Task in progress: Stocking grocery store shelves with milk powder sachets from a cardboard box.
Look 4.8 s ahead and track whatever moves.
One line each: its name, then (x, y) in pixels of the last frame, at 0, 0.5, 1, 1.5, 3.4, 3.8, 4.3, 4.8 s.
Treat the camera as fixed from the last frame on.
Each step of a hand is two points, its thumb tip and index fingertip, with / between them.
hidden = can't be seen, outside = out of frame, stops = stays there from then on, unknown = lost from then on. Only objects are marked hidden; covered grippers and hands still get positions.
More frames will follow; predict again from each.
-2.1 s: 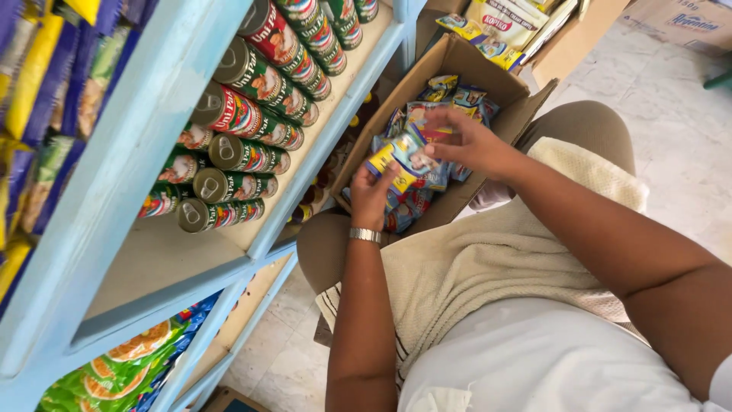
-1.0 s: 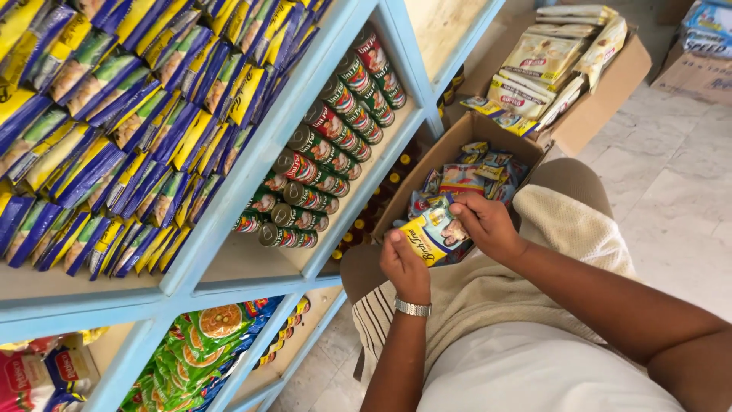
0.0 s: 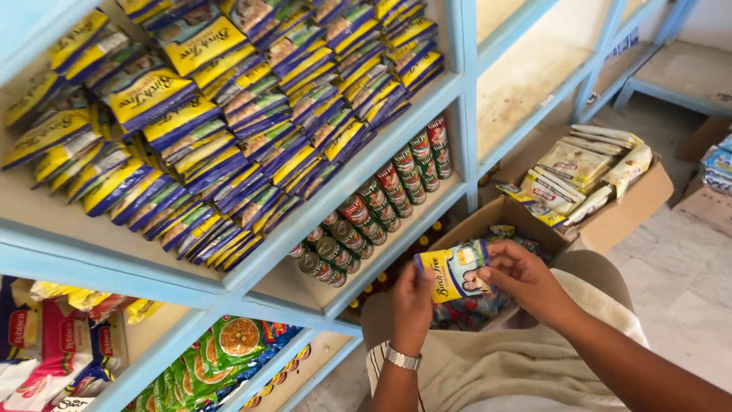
yellow and blue Birch Tree milk sachet: (455, 271) (449, 260) (436, 250) (427, 233) hidden hidden hidden hidden
left hand: (424, 268)/(431, 272) (438, 281)/(424, 257) (420, 266)/(404, 240) (392, 243)/(384, 218) (411, 132)/(403, 110) (435, 266)/(432, 257) (445, 272)/(441, 266) (443, 270)/(439, 264)
right hand: (486, 272)/(482, 257) (487, 273)/(478, 256) (472, 285)/(459, 262) (473, 256)/(457, 243) unknown

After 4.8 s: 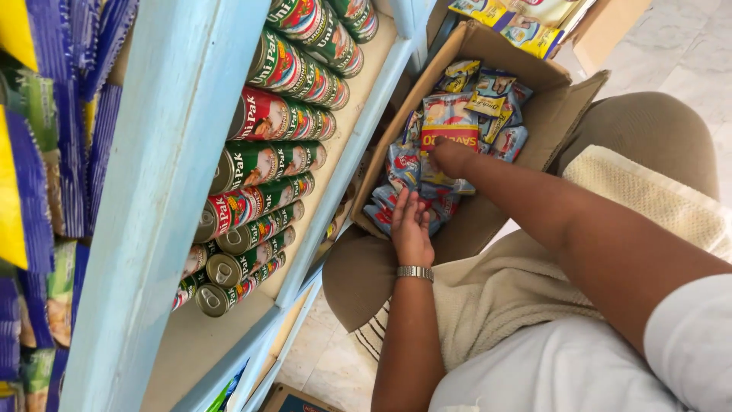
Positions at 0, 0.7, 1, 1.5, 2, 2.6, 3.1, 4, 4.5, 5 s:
yellow and blue Birch Tree milk sachet: (435, 171) (432, 208) (435, 257) (431, 322) (496, 350) outside hidden hidden hidden hidden
left hand: (413, 201)/(405, 189) (403, 201)/(402, 194) (397, 231)/(395, 214) (411, 269)/(388, 234) (444, 282)/(431, 244) (438, 332)/(417, 279) outside/(3, 399) unknown
right hand: (443, 169)/(436, 168) (470, 208)/(443, 211) (462, 212)/(446, 189) (547, 221)/(539, 211) (539, 236)/(523, 204) (516, 316)/(507, 277) outside unknown

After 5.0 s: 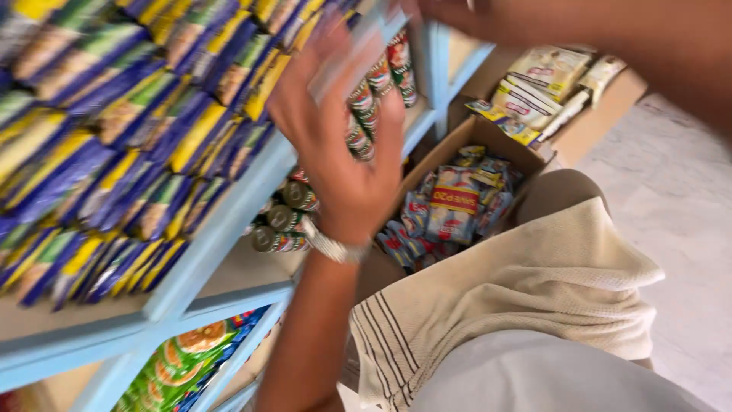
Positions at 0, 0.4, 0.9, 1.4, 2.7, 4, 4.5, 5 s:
yellow and blue Birch Tree milk sachet: (489, 174) (489, 174) (470, 167) (473, 178) (411, 208) (486, 374) (537, 403) outside
left hand: (396, 94)/(369, 47) (432, 217)/(428, 207) (447, 215)/(442, 205) (441, 212)/(436, 203) (414, 201)/(419, 199) (429, 290)/(436, 278) (467, 300)/(472, 294) (452, 277)/(431, 230)
right hand: (437, 54)/(418, 54) (470, 175)/(461, 170) (485, 208)/(460, 186) (489, 200)/(486, 195) (457, 197)/(448, 168) (490, 262)/(481, 260) (504, 255)/(496, 247) (514, 253)/(500, 232)

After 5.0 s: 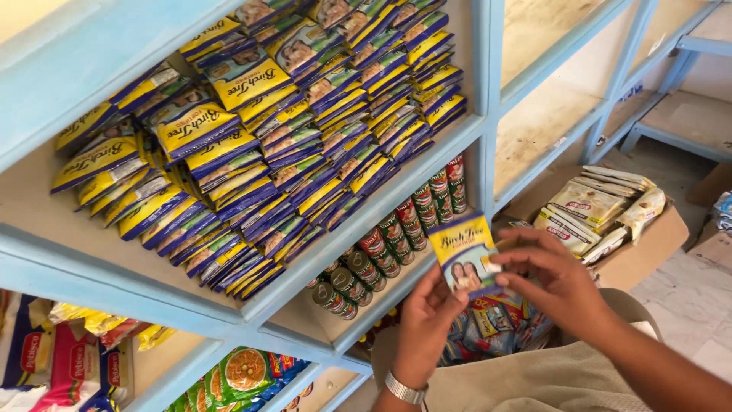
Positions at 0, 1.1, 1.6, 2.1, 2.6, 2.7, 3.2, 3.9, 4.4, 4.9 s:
yellow and blue Birch Tree milk sachet: hidden (462, 280) (462, 280) (462, 280) (462, 280) (462, 280) (465, 290) (462, 296) (438, 274) (474, 314)
left hand: (459, 291)/(448, 261) outside unknown

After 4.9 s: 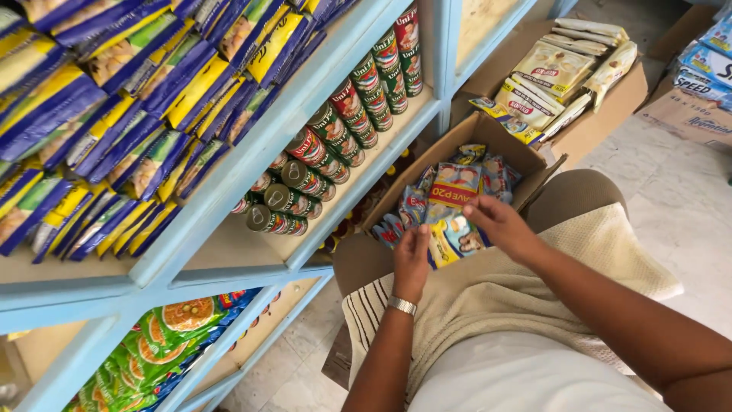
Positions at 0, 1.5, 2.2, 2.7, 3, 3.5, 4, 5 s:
yellow and blue Birch Tree milk sachet: (454, 238) (493, 267) (493, 272) (473, 215) hidden hidden outside hidden
left hand: (425, 228)/(433, 234) (442, 257)/(447, 254) (465, 276)/(459, 255) (434, 237)/(416, 194) (341, 127)/(310, 61) outside outside (383, 99)/(338, 27)
right hand: (466, 211)/(464, 218) (507, 241)/(501, 243) (517, 223)/(507, 210) (499, 227)/(490, 193) (445, 114)/(420, 82) outside outside unknown

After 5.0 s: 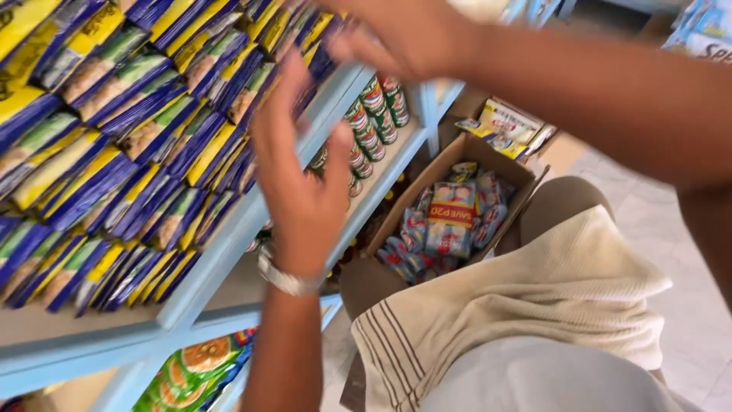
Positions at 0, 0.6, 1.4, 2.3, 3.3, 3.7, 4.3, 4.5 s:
yellow and blue Birch Tree milk sachet: hidden hidden (410, 173) (410, 178) (419, 177) (434, 181) (447, 190) (441, 186)
left hand: (341, 118)/(295, 67) (406, 205)/(401, 196) (409, 202)/(399, 194) (397, 193)/(390, 186) (421, 189)/(405, 178) (417, 181)/(420, 181) (428, 189)/(431, 186) (421, 191)/(425, 187)

